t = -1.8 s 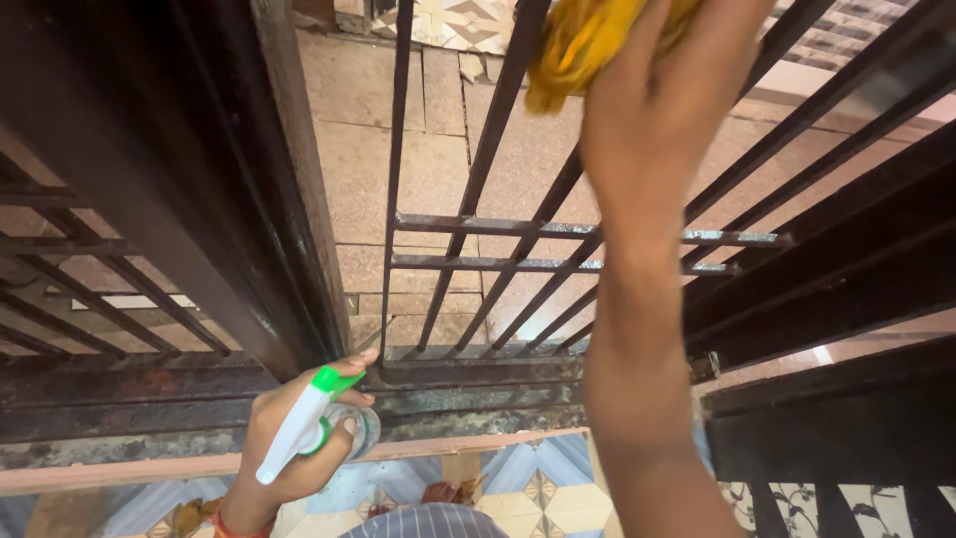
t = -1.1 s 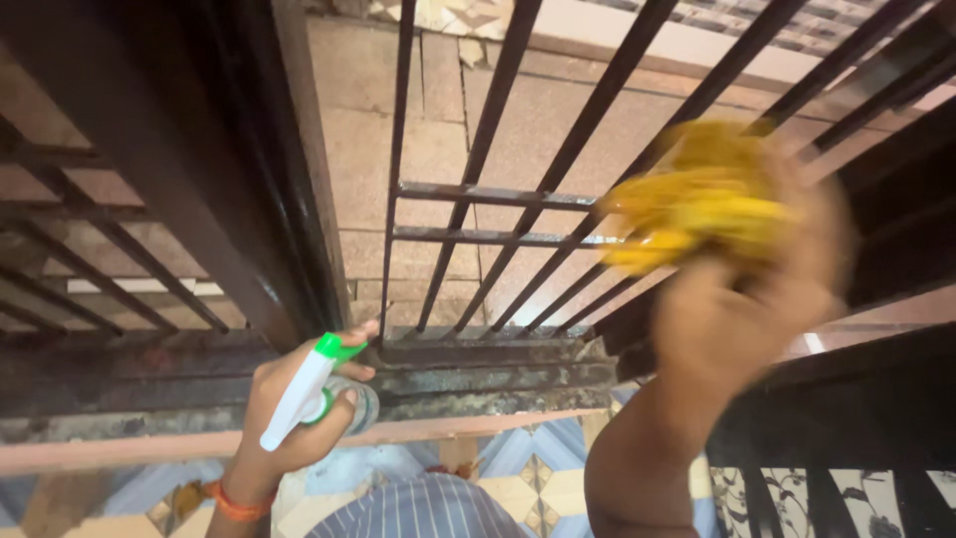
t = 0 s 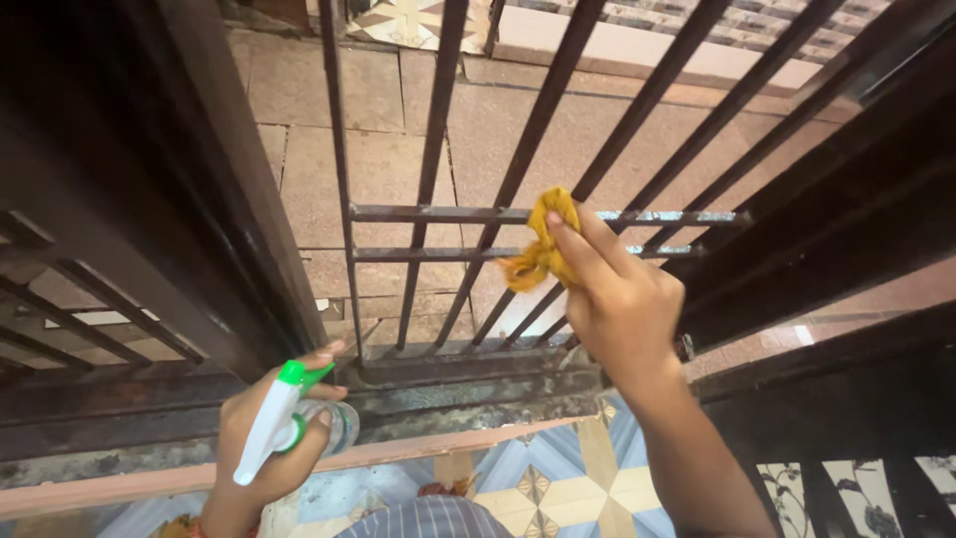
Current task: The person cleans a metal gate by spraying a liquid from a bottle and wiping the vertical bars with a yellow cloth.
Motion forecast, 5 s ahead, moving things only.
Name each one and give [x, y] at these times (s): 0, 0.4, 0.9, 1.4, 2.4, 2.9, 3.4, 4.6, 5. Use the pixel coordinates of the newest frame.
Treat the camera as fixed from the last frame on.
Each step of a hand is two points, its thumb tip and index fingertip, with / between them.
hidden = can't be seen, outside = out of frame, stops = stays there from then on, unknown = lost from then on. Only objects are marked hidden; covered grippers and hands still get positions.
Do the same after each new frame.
yellow cloth: [547, 242] [480, 246] [527, 249] outside outside [508, 174] [607, 287] [447, 242] [528, 243]
clear spray bottle with white and green trigger: [299, 423] [292, 426] [265, 423] [225, 424] [222, 424] [221, 426] [232, 431] [238, 423] [229, 423]
left hand: [320, 414]/[325, 360] [313, 415]/[316, 360] [287, 414]/[290, 358] [242, 412]/[242, 367] [239, 409]/[239, 366] [248, 413]/[250, 366] [253, 412]/[257, 372] [257, 413]/[256, 370] [248, 419]/[249, 373]
right hand: [574, 261]/[546, 220] [509, 252]/[517, 178] [557, 276]/[537, 217] [584, 25]/outside outside [504, 171]/[540, 177] [591, 263]/[618, 220] [475, 256]/[512, 196] [569, 262]/[549, 215]

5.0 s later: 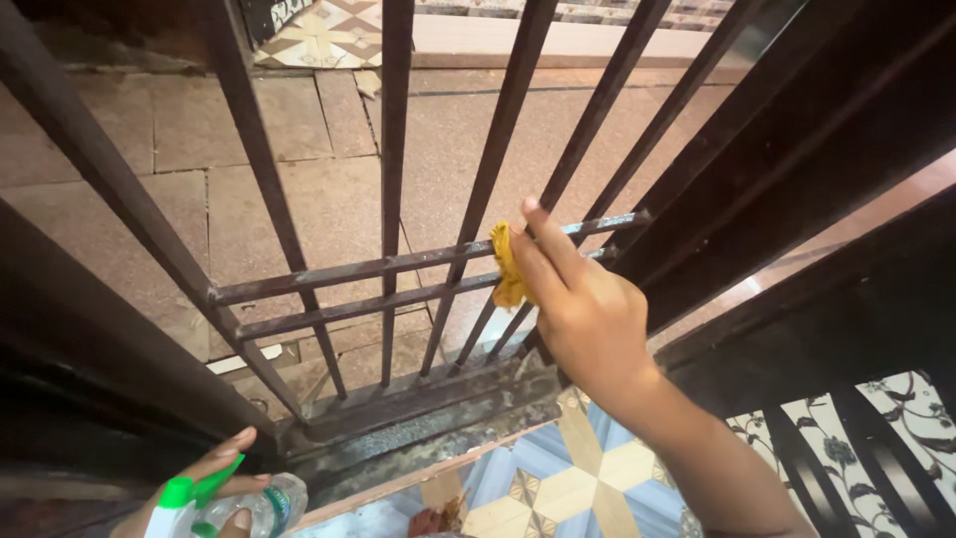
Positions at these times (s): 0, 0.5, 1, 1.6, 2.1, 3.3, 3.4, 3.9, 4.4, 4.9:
yellow cloth: [509, 265] [757, 169] [602, 42] [578, 206] [567, 95] [565, 111] [559, 131] [571, 240] [559, 239] [547, 239]
clear spray bottle with white and green trigger: [224, 513] [247, 511] [242, 514] [237, 511] [236, 530] [418, 376] [417, 374] [420, 348] [422, 351] [409, 346]
left hand: [243, 503]/[235, 454] [263, 504]/[260, 455] [254, 516]/[250, 470] [252, 504]/[247, 454] [202, 528]/[242, 480] [438, 370]/[469, 296] [438, 369]/[469, 294] [454, 335]/[463, 234] [453, 340]/[468, 236] [444, 341]/[457, 230]
right hand: [551, 275]/[525, 235] [779, 198]/[804, 146] [618, 63]/outside [605, 224]/[668, 137] [554, 102]/[661, 26] [581, 121]/[612, 59] [573, 146]/[602, 91] [578, 231]/[596, 182] unknown

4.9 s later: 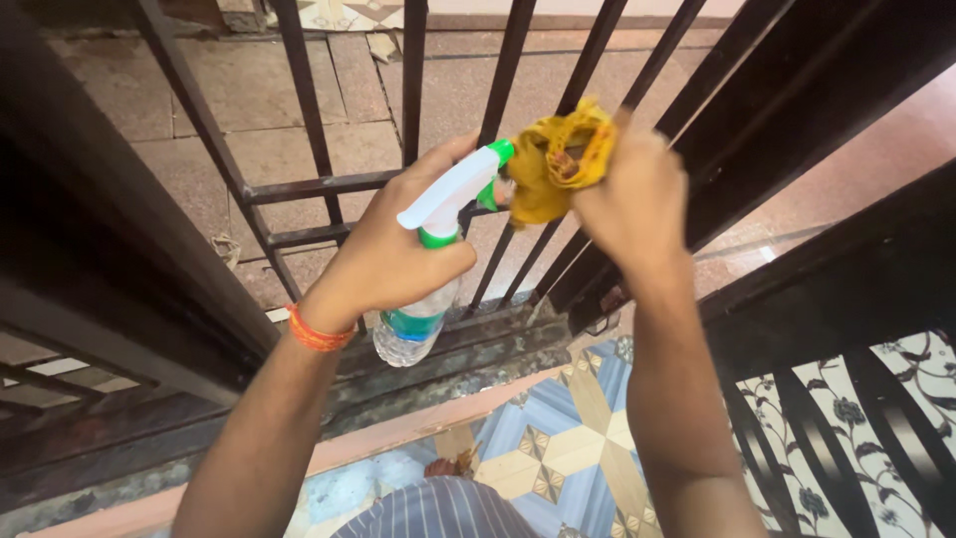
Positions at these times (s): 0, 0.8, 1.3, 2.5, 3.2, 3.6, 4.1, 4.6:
yellow cloth: [560, 160] [611, 160] [678, 8] [714, 95] outside [668, 156] [645, 170] [603, 177]
clear spray bottle with white and green trigger: [430, 254] [422, 262] [418, 265] [425, 270] [423, 272] [417, 269] [409, 271] [418, 270]
left hand: [463, 249]/[476, 144] [453, 256]/[470, 147] [452, 264]/[478, 184] [448, 273]/[476, 211] stops
right hand: [570, 141]/[603, 114] [606, 148]/[633, 105] [632, 22]/outside [674, 102]/[771, 44] outside [713, 138]/[696, 104] [666, 172]/[703, 115] [627, 183]/[631, 138]

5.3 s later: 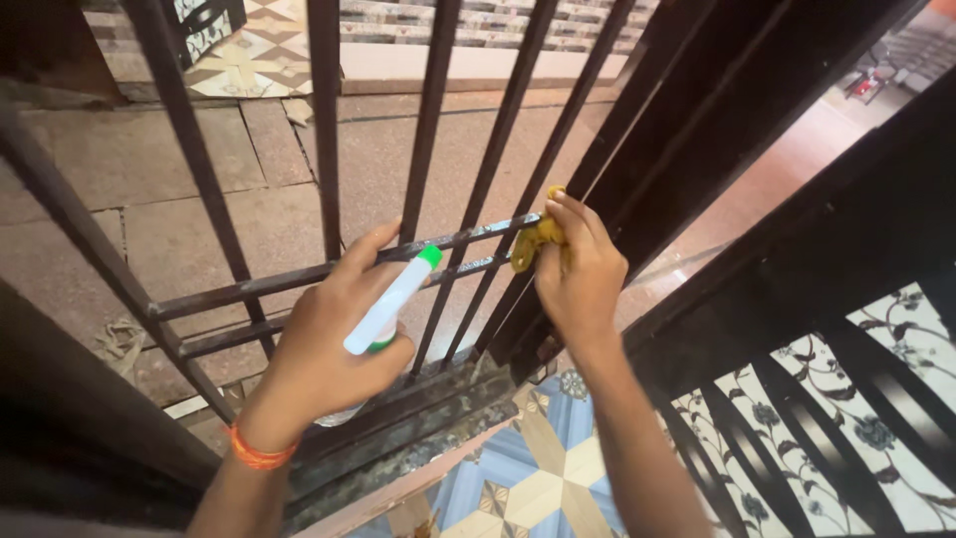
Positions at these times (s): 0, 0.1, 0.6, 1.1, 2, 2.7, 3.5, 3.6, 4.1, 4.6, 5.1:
yellow cloth: [539, 238] [547, 236] [570, 221] [516, 221] [520, 220] [375, 289] [362, 267] [363, 276] [482, 267] [480, 265] [467, 260]
clear spray bottle with white and green trigger: [372, 341] [386, 329] [405, 325] [314, 314] [336, 309] [304, 321] [305, 312] [293, 315] [295, 337] [234, 345] [212, 341]
left hand: [403, 337]/[420, 264] [415, 331]/[435, 261] [431, 319]/[452, 263] [339, 314]/[375, 215] [366, 300]/[365, 162] [343, 320]/[322, 162] [335, 324]/[303, 151] [330, 324]/[300, 154] [324, 330]/[319, 177] [261, 351]/[305, 281] [246, 355]/[284, 286]
right hand: [553, 243]/[546, 206] [557, 240]/[553, 207] [582, 223]/[576, 189] [511, 230]/[513, 198] [526, 225]/[532, 190] [397, 283]/[385, 258] [346, 306]/[324, 281] [364, 308]/[342, 284] [492, 276]/[477, 250] [502, 283]/[486, 260] [486, 286]/[473, 257]

